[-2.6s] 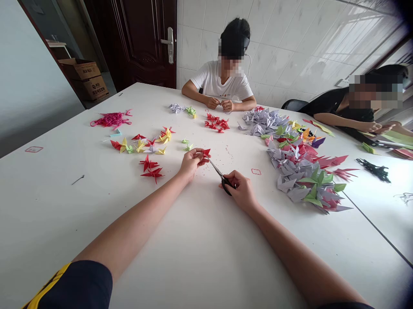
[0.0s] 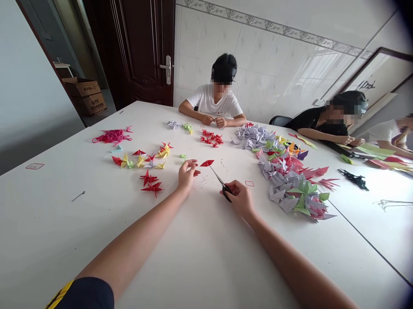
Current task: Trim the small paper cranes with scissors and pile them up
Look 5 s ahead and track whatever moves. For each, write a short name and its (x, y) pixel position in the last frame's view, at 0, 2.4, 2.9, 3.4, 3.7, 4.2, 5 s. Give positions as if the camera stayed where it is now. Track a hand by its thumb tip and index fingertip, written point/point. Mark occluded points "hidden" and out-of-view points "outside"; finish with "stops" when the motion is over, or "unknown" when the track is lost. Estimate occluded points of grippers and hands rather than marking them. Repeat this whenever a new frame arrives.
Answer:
black-handled scissors: (223, 184) (209, 172) (222, 185) (217, 186) (219, 185) (226, 179) (220, 186)
small red paper crane: (207, 163) (181, 154) (205, 162) (200, 166) (197, 166) (198, 167) (201, 167)
right hand: (223, 192)/(225, 189) (211, 179)/(213, 175) (220, 189)/(224, 187) (218, 193)/(220, 191) (223, 193)/(222, 187) (226, 190)/(227, 178) (215, 194)/(220, 187)

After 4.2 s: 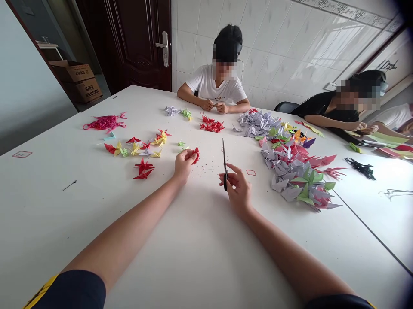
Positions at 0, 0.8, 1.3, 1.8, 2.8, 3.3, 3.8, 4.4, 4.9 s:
black-handled scissors: (225, 168) (219, 175) (216, 178) stops
small red paper crane: (196, 155) (198, 156) (201, 157) (201, 156) (203, 155) (202, 155) (200, 155) (202, 156) (204, 157)
right hand: (225, 179)/(226, 166) (213, 184)/(218, 176) (212, 185)/(216, 180) (212, 185)/(217, 180) stops

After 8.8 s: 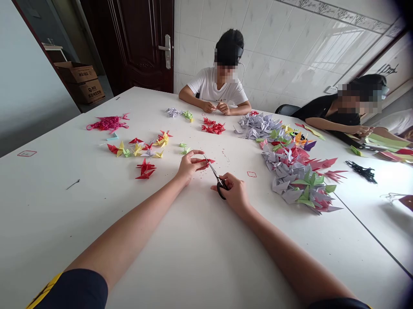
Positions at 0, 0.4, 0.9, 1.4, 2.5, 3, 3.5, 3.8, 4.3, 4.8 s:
small red paper crane: (209, 161) (210, 163) (210, 163) (211, 164) (201, 156) stops
left hand: (209, 162)/(203, 154) (212, 163)/(205, 155) (212, 163)/(206, 155) (212, 164)/(207, 156) (202, 156)/(197, 152) stops

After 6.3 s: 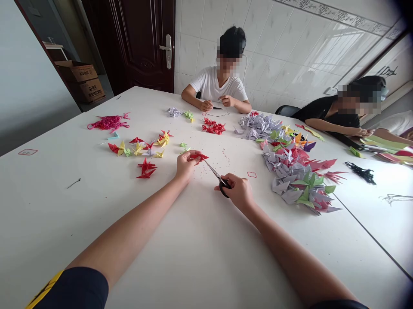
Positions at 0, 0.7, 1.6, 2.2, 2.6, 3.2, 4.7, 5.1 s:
right hand: (222, 186)/(222, 184) (222, 179)/(227, 177) (218, 186)/(221, 182) (221, 187)/(221, 183) (224, 187)/(222, 183) (216, 185)/(223, 181) (214, 187)/(220, 184) (217, 186)/(222, 186)

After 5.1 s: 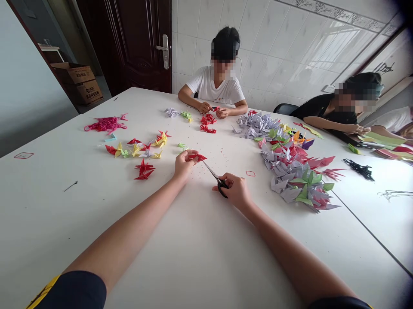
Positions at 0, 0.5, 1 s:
right hand: (215, 186)/(221, 186) (221, 187)/(221, 185) (224, 185)/(224, 181)

